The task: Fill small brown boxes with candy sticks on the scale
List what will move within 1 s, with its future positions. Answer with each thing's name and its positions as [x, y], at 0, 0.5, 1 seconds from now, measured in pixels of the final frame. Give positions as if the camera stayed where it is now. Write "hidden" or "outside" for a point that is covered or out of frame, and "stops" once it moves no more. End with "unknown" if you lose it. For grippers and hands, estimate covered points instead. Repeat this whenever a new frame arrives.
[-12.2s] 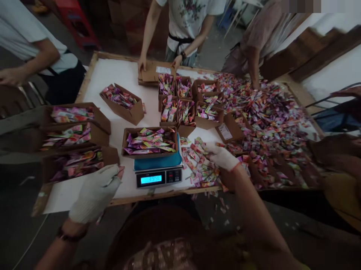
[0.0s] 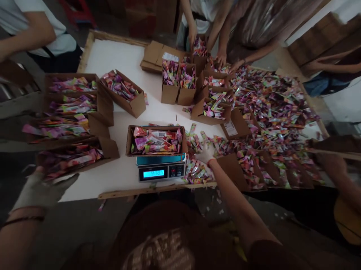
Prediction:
handful of candy sticks: hidden [201, 142] [147, 141]

